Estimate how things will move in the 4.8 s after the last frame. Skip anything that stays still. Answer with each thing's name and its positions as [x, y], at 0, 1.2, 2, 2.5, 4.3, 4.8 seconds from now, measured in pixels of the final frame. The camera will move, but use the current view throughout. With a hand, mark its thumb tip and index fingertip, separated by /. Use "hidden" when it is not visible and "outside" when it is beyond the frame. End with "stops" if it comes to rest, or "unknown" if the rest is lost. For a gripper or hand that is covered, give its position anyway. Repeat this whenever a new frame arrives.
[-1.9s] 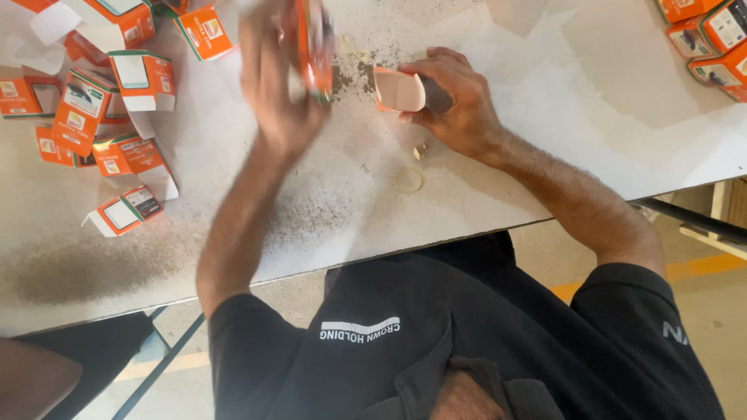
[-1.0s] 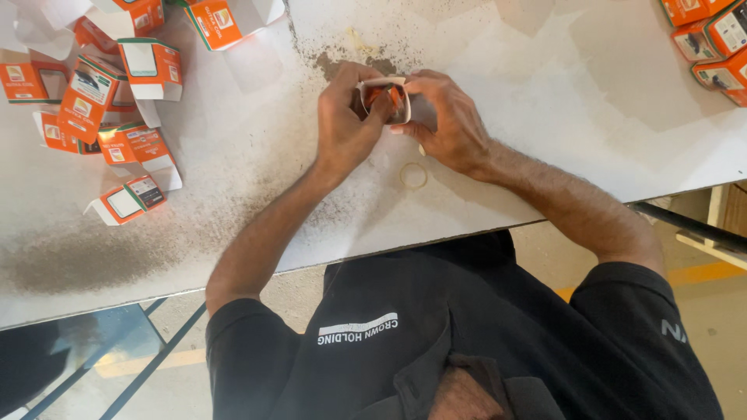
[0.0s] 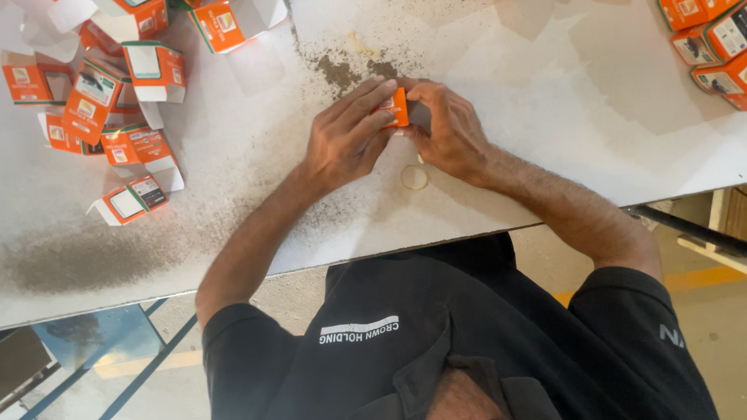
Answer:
small orange carton: [394, 108] outside hidden hidden hidden hidden
small orange carton: [222, 24] [379, 96] [377, 102] [376, 97] outside outside
right hand: [402, 128]/[416, 96] [386, 122]/[381, 73] [380, 132]/[383, 76] [382, 128]/[395, 72] [413, 52]/outside [406, 68]/[414, 11]

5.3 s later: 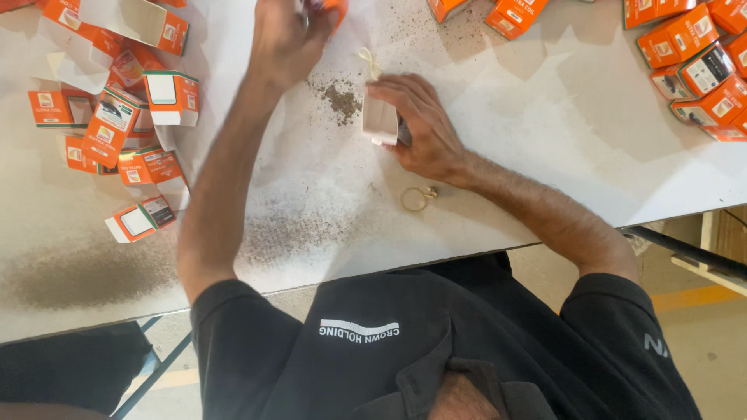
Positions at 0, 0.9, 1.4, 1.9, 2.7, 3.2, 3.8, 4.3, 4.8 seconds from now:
small orange carton: [382, 118] [394, 128] [393, 128] [385, 130] [383, 129] [389, 129] [437, 35] stops
orange plastic packet: hidden [394, 164] [393, 127] [384, 129] [378, 133] hidden hidden hidden hidden
small orange carton: [173, 96] [173, 96] [173, 96] [173, 96] [173, 96] [173, 96] [173, 96] [371, 112] [393, 121]
right hand: [374, 145]/[378, 86] [383, 136]/[393, 108] [393, 153]/[400, 108] [385, 155]/[392, 105] [401, 142]/[387, 115] [398, 140]/[408, 110] [426, 77]/[434, 25] [384, 140]/[376, 87] [387, 141]/[392, 95]

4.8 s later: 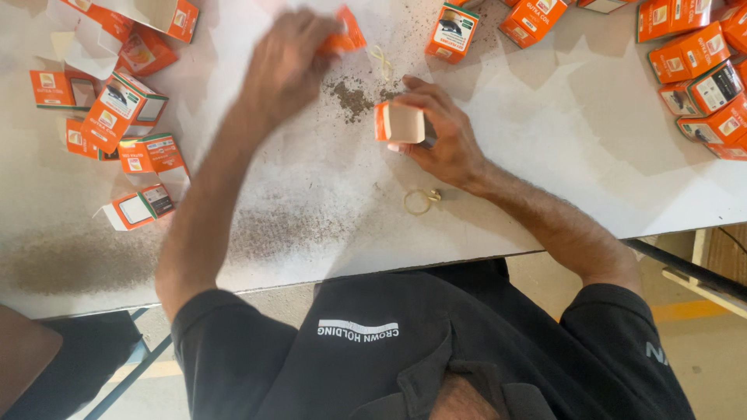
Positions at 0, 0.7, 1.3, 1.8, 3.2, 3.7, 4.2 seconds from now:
small orange carton: [400, 123] [383, 131] [374, 131] [386, 131] hidden [448, 14] [448, 14]
small orange carton: hidden hidden hidden hidden hidden [385, 59] [393, 99]
right hand: [393, 142]/[402, 96] [392, 147]/[390, 110] [399, 138]/[387, 117] [397, 139]/[398, 122] unknown

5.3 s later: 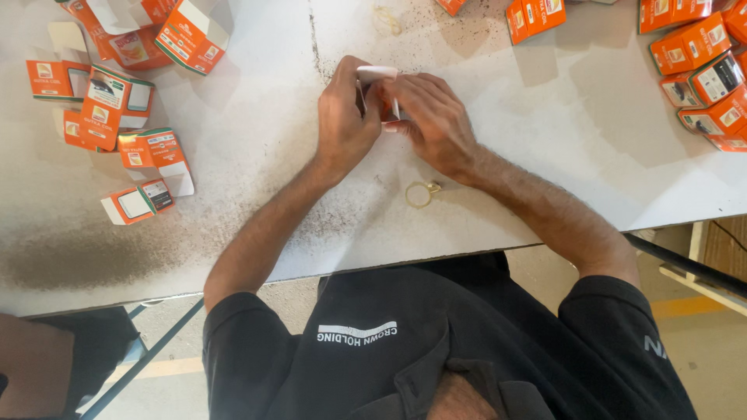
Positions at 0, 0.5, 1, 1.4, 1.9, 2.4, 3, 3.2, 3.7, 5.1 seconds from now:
small orange carton: [193, 37] [193, 37] [193, 37] [193, 37] [344, 86] [355, 103] [361, 95] [358, 101] [357, 97] [446, 10]
left hand: [376, 81]/[374, 71] [378, 98]/[378, 86] [387, 116]/[383, 108] [351, 118]/[355, 91] [300, 95]/[288, 50] unknown
right hand: [387, 125]/[389, 84] [384, 121]/[391, 89] [386, 123]/[406, 90] [402, 100]/[408, 58] [361, 116]/[373, 54] [371, 123]/[369, 70] [378, 122]/[369, 80] [373, 132]/[371, 81] [378, 123]/[366, 86] [399, 67]/[448, 3]

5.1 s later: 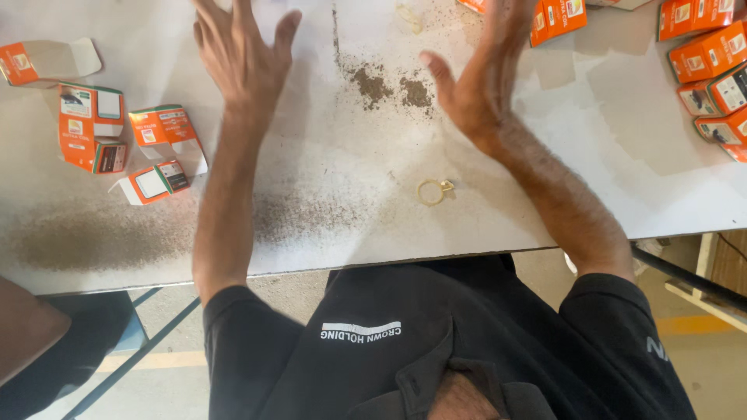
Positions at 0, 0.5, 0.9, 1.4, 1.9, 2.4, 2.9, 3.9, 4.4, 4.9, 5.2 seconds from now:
small orange carton: hidden [375, 63] [382, 82] [384, 84] [374, 89] [367, 87] [384, 97] [387, 72] outside stops
small orange carton: hidden hidden hidden hidden outside outside outside outside [381, 64] [378, 58] [383, 70]
orange plastic packet: hidden hidden hidden hidden hidden hidden hidden hidden hidden outside [356, 93]
right hand: [417, 65]/[470, 3] [387, 92]/[396, 36] [393, 105]/[390, 58] [394, 116]/[386, 70] [387, 117]/[385, 67] [397, 110]/[380, 74] [392, 112]/[392, 82] [395, 84]/[392, 37] [370, 84]/[382, 22] [378, 94]/[385, 37] [382, 104]/[389, 51]

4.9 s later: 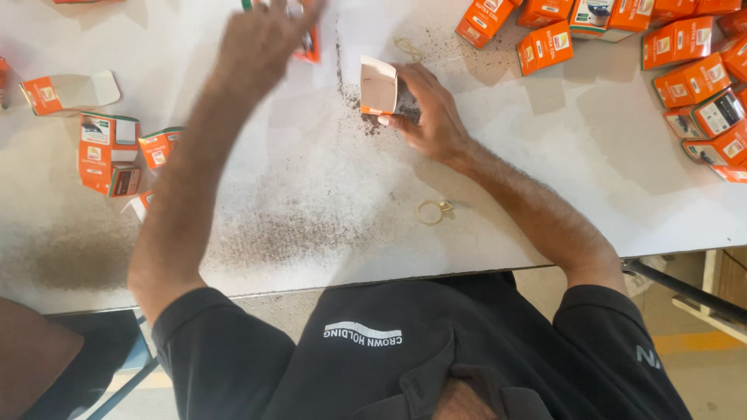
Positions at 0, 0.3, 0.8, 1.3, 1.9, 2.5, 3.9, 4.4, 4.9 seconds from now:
small orange carton: [379, 90] [384, 100] [377, 103] [371, 100] [377, 106] [386, 106] hidden hidden hidden
orange plastic packet: [298, 33] [358, 120] [373, 98] [363, 98] hidden hidden hidden hidden hidden
small orange carton: hidden hidden hidden hidden hidden hidden [404, 62] [386, 103] [395, 107]
orange plastic packet: hidden hidden hidden hidden hidden hidden hidden [312, 62] [387, 122]
left hand: [272, 34]/outside [346, 119]/[355, 118] [375, 99]/[377, 95] [367, 97]/[371, 81] [368, 95]/[363, 97] [381, 120]/[376, 111] unknown
right hand: [379, 121]/[386, 68] [383, 129]/[390, 81] [379, 134]/[379, 80] [381, 130]/[377, 89] [382, 122]/[387, 104] [383, 126]/[398, 95] [397, 85]/[409, 31] [387, 130]/[392, 81] [390, 135]/[385, 90]

